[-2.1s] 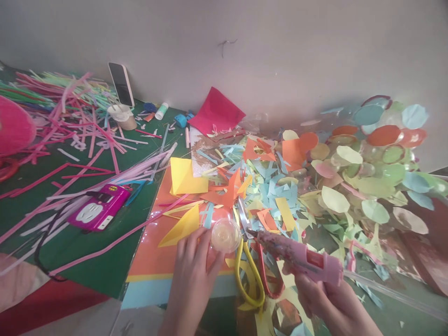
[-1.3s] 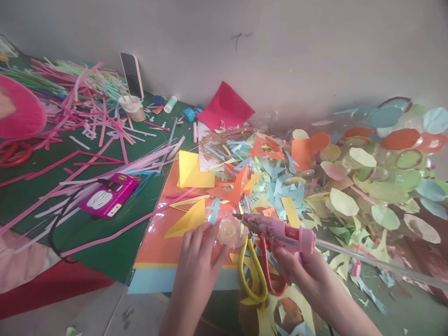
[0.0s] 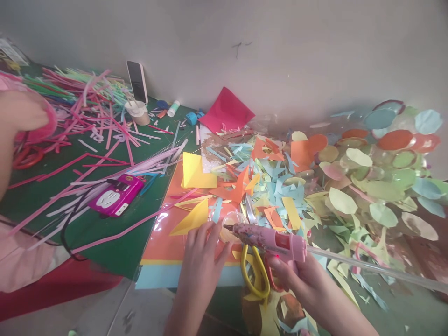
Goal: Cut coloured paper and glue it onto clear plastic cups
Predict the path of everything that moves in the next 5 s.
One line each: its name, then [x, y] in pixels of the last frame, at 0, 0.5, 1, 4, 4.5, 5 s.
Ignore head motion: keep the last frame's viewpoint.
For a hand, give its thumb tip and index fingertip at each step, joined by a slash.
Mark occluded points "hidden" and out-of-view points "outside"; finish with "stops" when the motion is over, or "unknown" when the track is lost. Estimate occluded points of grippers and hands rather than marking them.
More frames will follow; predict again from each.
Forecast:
pink hot glue gun: [273, 242] [304, 260] hidden [370, 290] stops
yellow paper piece: [193, 217] [193, 217] [193, 217] [249, 263] [251, 270] [230, 233]
left hand: [225, 239]/[223, 220] [225, 239]/[222, 222] [224, 239]/[222, 225] [239, 290]/[228, 305] unknown
right hand: [269, 256]/[261, 255] [297, 273]/[284, 278] unknown

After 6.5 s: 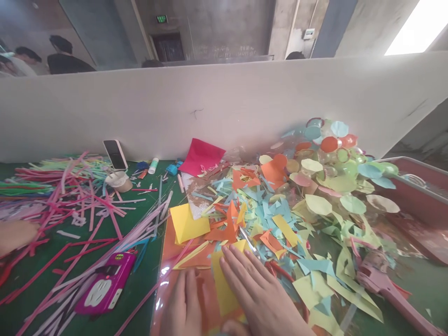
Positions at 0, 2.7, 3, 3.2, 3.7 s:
yellow paper piece: [228, 278] [227, 254] [229, 258] [219, 238] [244, 205]
scissors with yellow and red handles: [284, 321] [284, 321] [284, 321] [284, 321] [282, 290]
left hand: [190, 278]/[190, 271] [236, 278]/[227, 261] [240, 269]/[226, 253] [238, 256]/[225, 244] [256, 227]/[243, 222]
right hand: [218, 321]/[218, 262] [297, 245]/[288, 249] [283, 248]/[290, 266] [263, 288]/[274, 273] [274, 278]/[277, 260]

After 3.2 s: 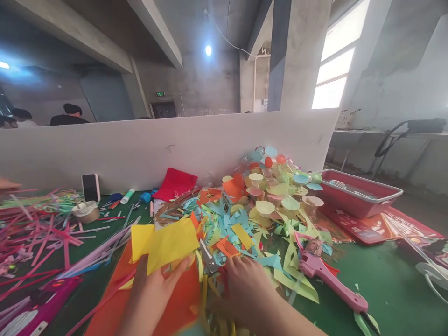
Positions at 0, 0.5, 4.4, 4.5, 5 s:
yellow paper piece: [172, 244] [194, 207] [205, 220] stops
left hand: [188, 259]/[179, 253] [201, 224]/[196, 226] [204, 232]/[204, 219] [204, 233]/[204, 218] [209, 234]/[209, 219]
right hand: [213, 296]/[227, 280] [226, 285]/[233, 269] [225, 243]/[228, 272] [224, 243]/[229, 271] [225, 244]/[233, 270]

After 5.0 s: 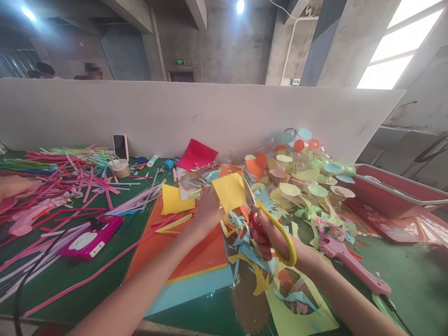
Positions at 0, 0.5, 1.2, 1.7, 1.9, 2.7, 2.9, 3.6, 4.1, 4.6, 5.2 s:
left hand: [231, 202]/[232, 189] [232, 201]/[228, 191] [228, 200]/[229, 193] [229, 201]/[231, 194] [229, 201]/[231, 193] [221, 200]/[232, 197] [219, 199]/[232, 194] [232, 201]/[233, 191] stops
right hand: [256, 209]/[258, 234] [259, 210]/[259, 231] [255, 214]/[264, 235] [256, 210]/[266, 233] [257, 213]/[266, 233] [257, 214]/[266, 234] [257, 215]/[266, 235] [258, 215]/[267, 236] [259, 212]/[266, 236] [260, 213]/[271, 240] [260, 216]/[267, 235]

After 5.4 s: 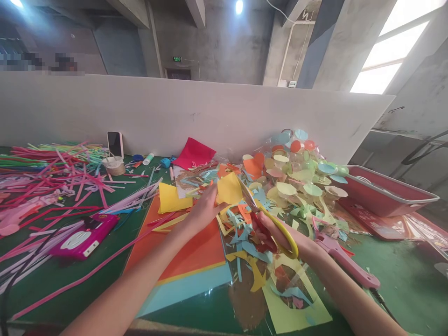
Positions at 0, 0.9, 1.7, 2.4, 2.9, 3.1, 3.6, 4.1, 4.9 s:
yellow paper piece: [229, 189] [232, 187] [231, 189] [230, 187] [232, 189] [231, 188] [226, 187] [228, 188] [223, 182]
left hand: [229, 203]/[229, 185] [228, 199]/[229, 186] [231, 202]/[227, 186] [228, 196]/[223, 182] [229, 199]/[224, 183] [228, 197]/[226, 184] [229, 197]/[217, 185] [227, 199]/[220, 185] [226, 195]/[213, 183]
right hand: [257, 213]/[268, 234] [258, 210]/[269, 234] [257, 212]/[267, 231] [259, 212]/[268, 232] [261, 207]/[272, 239] [263, 205]/[267, 232] [260, 211]/[264, 233] [256, 212]/[272, 242] [259, 210]/[260, 240]

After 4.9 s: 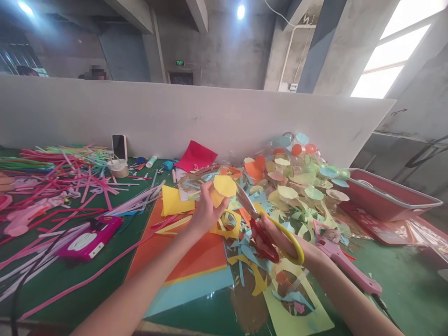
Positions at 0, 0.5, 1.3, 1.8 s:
right hand: [261, 214]/[262, 244] [260, 214]/[254, 239] [257, 210]/[252, 237] [257, 212]/[254, 241]

